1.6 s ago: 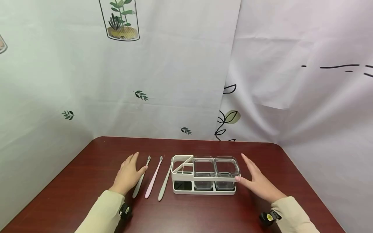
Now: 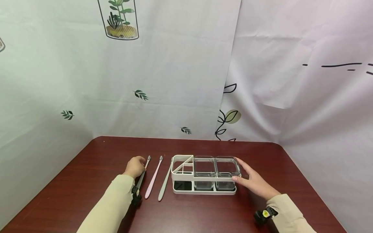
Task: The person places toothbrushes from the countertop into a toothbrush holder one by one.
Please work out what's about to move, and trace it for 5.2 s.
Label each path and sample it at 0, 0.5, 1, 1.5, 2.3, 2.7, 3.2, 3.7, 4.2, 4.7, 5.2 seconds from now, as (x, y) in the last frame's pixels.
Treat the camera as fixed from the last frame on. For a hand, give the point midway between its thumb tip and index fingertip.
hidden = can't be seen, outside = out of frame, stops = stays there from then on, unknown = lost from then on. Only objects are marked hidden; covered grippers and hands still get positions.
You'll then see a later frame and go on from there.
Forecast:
pale grey toothbrush: (142, 176) (142, 176) (143, 174) (144, 169) (148, 159) (151, 157) (161, 153) (169, 150) (176, 145) (181, 146) (183, 150)
left hand: (140, 168) (141, 168) (142, 167) (142, 159) (145, 146) (148, 141) (159, 138) (165, 136) (168, 132) (174, 134) (176, 140)

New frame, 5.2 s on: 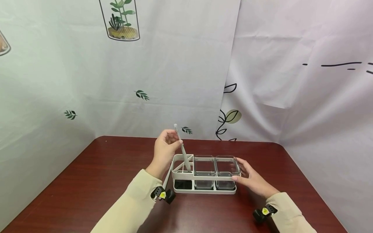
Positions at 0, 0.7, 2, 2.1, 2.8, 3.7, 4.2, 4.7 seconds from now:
pale grey toothbrush: (183, 149) (187, 157) (190, 164) stops
left hand: (177, 139) (182, 148) (188, 157) (188, 157) (190, 158) (176, 149) (159, 145) (153, 153)

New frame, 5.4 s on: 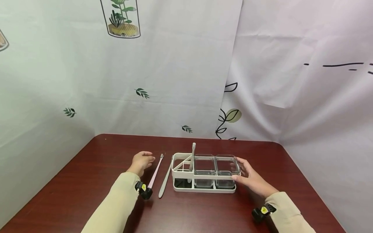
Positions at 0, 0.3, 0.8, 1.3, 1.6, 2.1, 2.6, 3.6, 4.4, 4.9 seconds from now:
pink toothbrush: (154, 175) (154, 175) (154, 175) (154, 175) (154, 175) (155, 174) (155, 172) (153, 172) (156, 168) (160, 163)
left hand: (149, 158) (150, 159) (154, 162) (154, 165) (154, 165) (155, 164) (156, 164) (154, 161) (153, 154) (154, 147)

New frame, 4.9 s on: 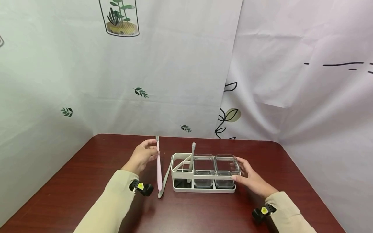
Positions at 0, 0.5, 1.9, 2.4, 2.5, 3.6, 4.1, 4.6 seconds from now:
pink toothbrush: (159, 163) (160, 162) (169, 144) (174, 144) (176, 145) (185, 158) (185, 160) (186, 162)
left hand: (154, 147) (154, 145) (155, 132) (164, 133) (165, 133) (180, 147) (181, 150) (181, 153)

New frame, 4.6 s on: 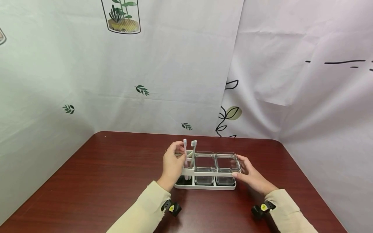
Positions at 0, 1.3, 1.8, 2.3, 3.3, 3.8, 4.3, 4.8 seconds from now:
left hand: (182, 151) (182, 151) (178, 147) (167, 146) (164, 154) (165, 158) (167, 160) (167, 163)

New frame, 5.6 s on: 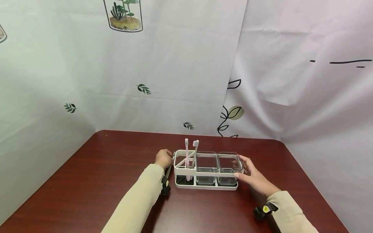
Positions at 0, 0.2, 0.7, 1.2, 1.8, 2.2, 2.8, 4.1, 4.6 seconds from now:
pale grey toothbrush: (168, 172) (168, 172) (166, 170) (164, 167) (164, 164) (165, 162) (164, 160) (170, 145) (177, 147)
left hand: (168, 162) (168, 162) (165, 159) (163, 154) (161, 148) (160, 144) (156, 142) (154, 132) (164, 134)

